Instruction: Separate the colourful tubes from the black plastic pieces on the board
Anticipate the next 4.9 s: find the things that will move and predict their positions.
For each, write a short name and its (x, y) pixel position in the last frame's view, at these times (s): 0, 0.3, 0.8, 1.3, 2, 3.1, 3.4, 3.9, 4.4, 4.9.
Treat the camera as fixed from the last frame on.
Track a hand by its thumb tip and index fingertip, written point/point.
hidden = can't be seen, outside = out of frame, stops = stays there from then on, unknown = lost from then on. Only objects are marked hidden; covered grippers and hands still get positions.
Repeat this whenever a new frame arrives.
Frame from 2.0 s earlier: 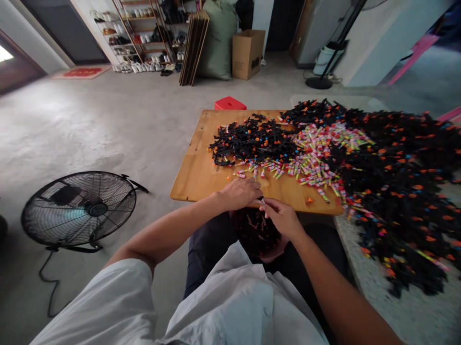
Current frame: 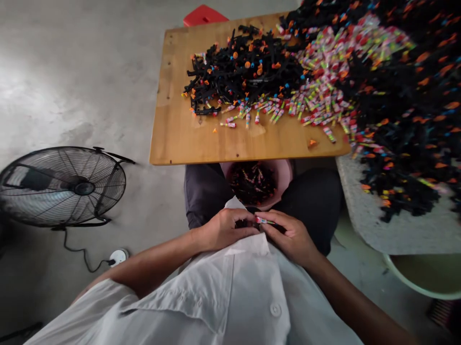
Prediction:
pink and yellow tube: (263, 220) (266, 223) (266, 226) (267, 227) (268, 230) (268, 239) (269, 240) (265, 231) (263, 218) hidden
black plastic piece: (249, 223) (252, 228) (255, 232) (254, 236) (255, 235) (255, 238) (256, 240) (252, 230) (253, 219) hidden
left hand: (260, 232)/(259, 227) (263, 237)/(259, 235) (265, 239)/(262, 236) (266, 243)/(259, 248) (270, 240)/(264, 244) (267, 244)/(267, 247) (267, 244)/(267, 248) (263, 240)/(264, 235) (262, 225)/(257, 222) (223, 131)/(229, 126)
right hand: (263, 224)/(253, 215) (265, 226)/(256, 217) (269, 232)/(258, 220) (271, 241)/(256, 228) (272, 232)/(263, 225) (273, 243)/(263, 238) (273, 244)/(263, 238) (269, 233)/(259, 230) (263, 219)/(262, 220) (269, 186)/(268, 187)

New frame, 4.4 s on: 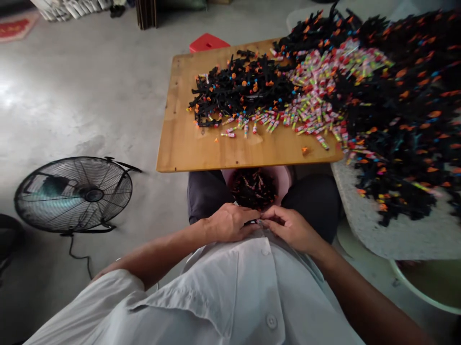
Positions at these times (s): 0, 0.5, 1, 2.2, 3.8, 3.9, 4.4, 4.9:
pink and yellow tube: hidden hidden hidden (243, 145) (248, 153) (250, 157) hidden hidden
black plastic piece: hidden hidden hidden (235, 149) (237, 156) (238, 158) hidden hidden
left hand: (259, 228)/(255, 226) (223, 141)/(228, 137) (214, 126)/(214, 124) (240, 155)/(245, 141) (248, 162)/(253, 153) (249, 163)/(254, 158) (213, 128)/(216, 126) (199, 131)/(204, 126)
right hand: (260, 222)/(260, 224) (267, 191)/(266, 193) (242, 131)/(245, 129) (248, 146)/(243, 147) (254, 150)/(252, 156) (254, 151)/(252, 158) (256, 178)/(257, 183) (230, 138)/(229, 138)

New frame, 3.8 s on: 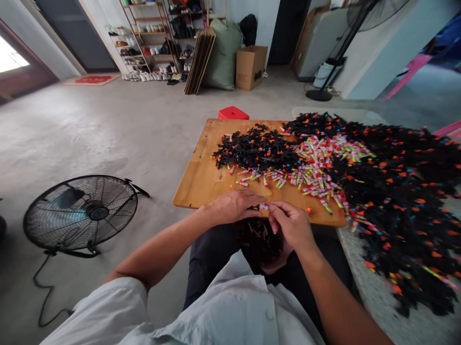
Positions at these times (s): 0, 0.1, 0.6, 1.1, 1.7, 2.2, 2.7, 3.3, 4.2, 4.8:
pink and white tube: (243, 183) (243, 183) (243, 183) (241, 183) (252, 186) (266, 188) (275, 199) hidden hidden hidden
black plastic piece: hidden hidden hidden hidden (219, 166) (251, 189) (259, 199) hidden hidden hidden
pink and yellow tube: hidden hidden hidden hidden hidden hidden hidden hidden (239, 165) (261, 181)
black plastic piece: hidden hidden hidden hidden hidden hidden hidden hidden (222, 175) (247, 182)
left hand: (264, 216)/(268, 207) (264, 216)/(268, 212) (233, 176)/(235, 174) (220, 175)/(224, 171) (223, 171)/(220, 171) (257, 193)/(261, 192) (266, 203)/(267, 208) (234, 168)/(232, 169) (228, 172)/(229, 176) (252, 184)/(256, 186)
right hand: (270, 205)/(266, 209) (269, 206)/(266, 211) (266, 228)/(266, 234) (245, 186)/(243, 185) unknown

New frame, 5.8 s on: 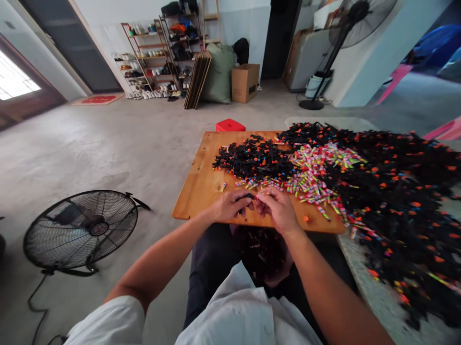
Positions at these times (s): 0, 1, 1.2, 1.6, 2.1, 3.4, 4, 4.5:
pink and yellow tube: (259, 196) (260, 201) (261, 207) (262, 208) (263, 210) hidden hidden hidden
black plastic piece: (246, 196) (248, 204) (251, 209) (251, 211) (251, 221) hidden hidden hidden
pink and yellow tube: hidden hidden hidden hidden hidden (251, 189) (255, 192) (259, 197)
black plastic piece: hidden hidden hidden hidden hidden (207, 174) (240, 194) (245, 200)
left hand: (253, 197)/(254, 202) (258, 207)/(252, 215) (260, 212)/(255, 220) (260, 215)/(258, 222) (255, 226)/(256, 228) (208, 180)/(210, 177) (247, 199)/(249, 202) (253, 202)/(253, 207)
right hand: (259, 193)/(261, 196) (258, 201)/(260, 205) (259, 205)/(262, 209) (259, 208)/(262, 212) (257, 214)/(259, 219) (246, 191)/(246, 191) (254, 196)/(251, 195) (259, 197)/(256, 196)

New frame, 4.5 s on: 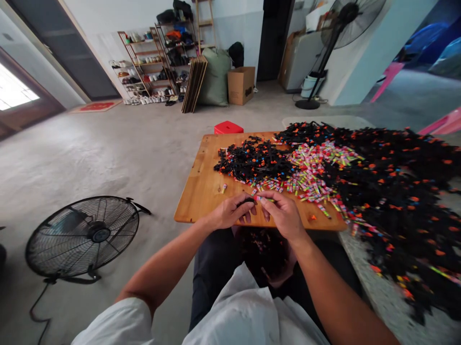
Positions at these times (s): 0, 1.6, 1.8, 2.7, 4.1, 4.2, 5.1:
pink and yellow tube: (223, 188) (223, 188) (221, 188) hidden (251, 200) (251, 202) (252, 204)
black plastic piece: hidden hidden (225, 166) (210, 189) (237, 201) (237, 205) (238, 210)
left hand: (255, 203)/(255, 208) (225, 163)/(226, 157) (226, 169)/(229, 165) (214, 183)/(214, 180) (245, 205)/(248, 204) (246, 208)/(247, 210) (247, 214)/(247, 218)
right hand: (261, 199)/(257, 198) (236, 193)/(231, 187) (224, 193)/(223, 189) unknown

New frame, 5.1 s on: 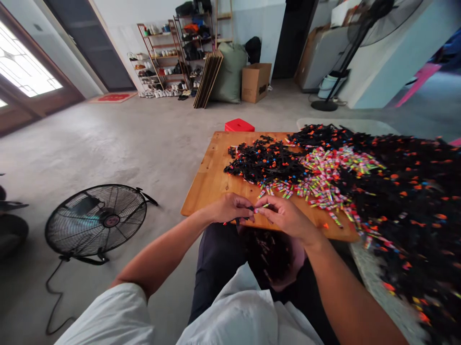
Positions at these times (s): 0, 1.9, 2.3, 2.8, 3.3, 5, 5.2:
pink and yellow tube: hidden (259, 187) (262, 192) (266, 196) (268, 199) hidden hidden
left hand: (255, 215)/(254, 219) (247, 199)/(249, 200) (253, 203)/(258, 193) (259, 197)/(261, 196) (259, 198)/(263, 196) unknown
right hand: (258, 209)/(256, 210) (256, 190)/(254, 190) (264, 195)/(260, 193) (268, 197)/(264, 194) (267, 201)/(263, 197) (270, 191)/(273, 192) (270, 198)/(274, 204)

